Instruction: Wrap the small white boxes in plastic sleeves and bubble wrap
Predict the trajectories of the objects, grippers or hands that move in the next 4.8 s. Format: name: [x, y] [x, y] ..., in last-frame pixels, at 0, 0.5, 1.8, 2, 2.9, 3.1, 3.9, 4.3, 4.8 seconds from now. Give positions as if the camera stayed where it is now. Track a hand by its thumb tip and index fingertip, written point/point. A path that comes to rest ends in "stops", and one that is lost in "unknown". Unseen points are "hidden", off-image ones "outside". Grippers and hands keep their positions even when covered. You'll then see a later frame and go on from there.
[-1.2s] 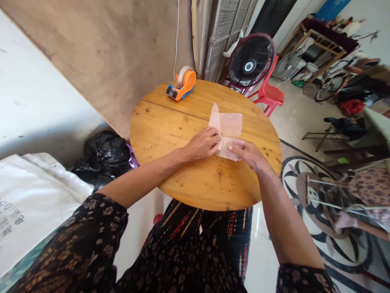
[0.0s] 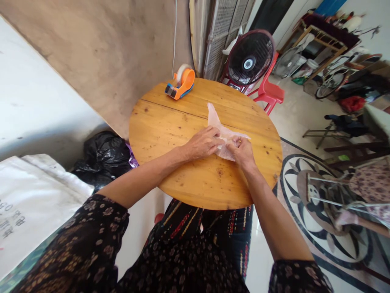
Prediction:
pinkish bubble wrap bundle: [224, 139] [224, 137] [221, 132] [219, 131] [222, 135] [224, 135] [218, 137] stops
left hand: [216, 144]/[223, 145] [217, 144]/[225, 141] [217, 144]/[227, 135] [217, 145]/[226, 137] [213, 144]/[222, 133] [214, 144]/[223, 132] [217, 150]/[218, 144] [209, 138]/[213, 135] [216, 121]/[217, 119]
right hand: [227, 145]/[232, 143] [225, 136]/[233, 134] [222, 136]/[225, 128] [223, 135]/[225, 127] [229, 143]/[226, 138] [226, 152]/[219, 147] [222, 155]/[215, 146] [222, 155]/[216, 146] [223, 154]/[217, 150]

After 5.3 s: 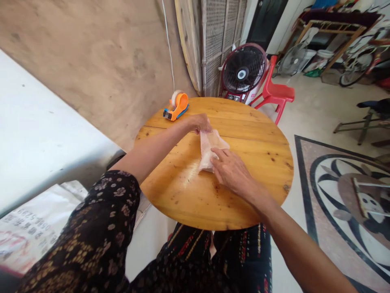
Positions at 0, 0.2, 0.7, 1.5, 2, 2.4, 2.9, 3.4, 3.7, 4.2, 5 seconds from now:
left hand: [209, 134]/[207, 132] [210, 135]/[205, 134] [213, 132]/[209, 134] [214, 139]/[213, 139] [210, 152]/[215, 148] [211, 151]/[212, 151] [214, 156]/[212, 153] [210, 162]/[211, 153] [210, 164]/[212, 156] [211, 164]/[213, 156] [213, 164]/[213, 157]
right hand: [216, 165]/[213, 165] [216, 165]/[213, 165] [216, 166]/[212, 164] [216, 165]/[213, 165] [215, 166]/[213, 166] [215, 166]/[212, 164] [216, 166]/[212, 164] [216, 166]/[212, 161] [220, 160]/[217, 155] [219, 141]/[223, 142] [207, 133]/[211, 138]

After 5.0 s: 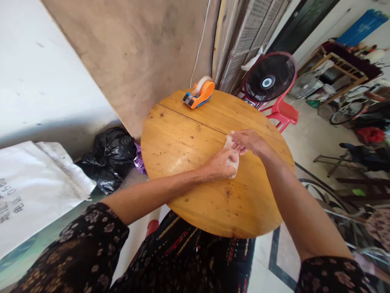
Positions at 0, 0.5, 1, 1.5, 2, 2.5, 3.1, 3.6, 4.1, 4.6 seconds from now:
right hand: [230, 135]/[234, 142] [238, 142]/[228, 135] [238, 137]/[229, 137] [243, 142]/[243, 144] [240, 140]/[236, 141] [240, 139]/[232, 141] [236, 140]/[234, 141] [233, 142]/[233, 139] [232, 144]/[237, 145] [234, 143]/[236, 143]

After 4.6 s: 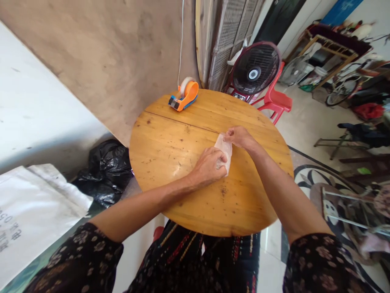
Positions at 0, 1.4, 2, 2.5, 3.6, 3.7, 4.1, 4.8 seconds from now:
pinkish bubble wrap bundle: [224, 151] [221, 152] [221, 152] [223, 149] [222, 160] [222, 162] [220, 165] [218, 167]
left hand: [220, 168]/[225, 163] [221, 168]/[230, 154] [222, 167]/[228, 158] [221, 166]/[225, 159] [221, 165]/[214, 160] [221, 165]/[214, 160] [218, 165]/[214, 162] [212, 172]/[223, 159]
right hand: [225, 140]/[227, 140] [224, 135]/[221, 130] [224, 136]/[221, 130] [225, 131]/[224, 124] [227, 153]/[227, 142] [227, 155]/[227, 144] [225, 164]/[225, 154] [222, 176]/[216, 165]

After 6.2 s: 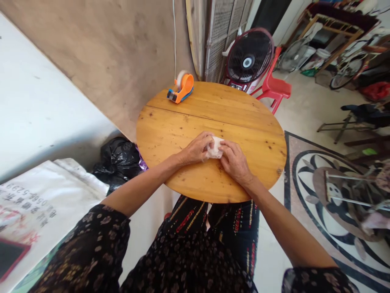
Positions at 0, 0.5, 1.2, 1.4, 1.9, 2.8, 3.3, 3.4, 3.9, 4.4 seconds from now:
left hand: [210, 152]/[211, 149] [210, 145]/[209, 141] [212, 145]/[208, 137] [211, 146]/[207, 140] [210, 138]/[208, 138] [208, 141]/[205, 140] [212, 150]/[212, 127] stops
right hand: [222, 154]/[217, 149] [214, 154]/[214, 145] [211, 151]/[213, 143] stops

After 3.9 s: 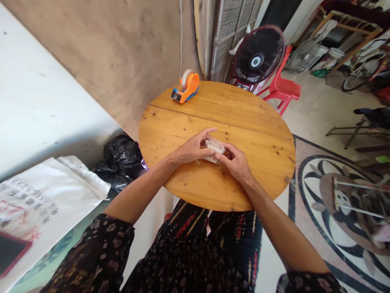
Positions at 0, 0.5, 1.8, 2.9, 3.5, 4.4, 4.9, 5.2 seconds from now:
left hand: [216, 153]/[218, 130] [215, 153]/[218, 132] [217, 156]/[222, 136] [216, 156]/[218, 135] [215, 157]/[212, 145] [215, 156]/[212, 147] stops
right hand: [215, 156]/[216, 145] [215, 156]/[216, 148] [216, 152]/[215, 141] [219, 145]/[215, 147] [219, 147]/[214, 149] [217, 149]/[212, 146] [218, 151]/[214, 150] [217, 151]/[212, 153]

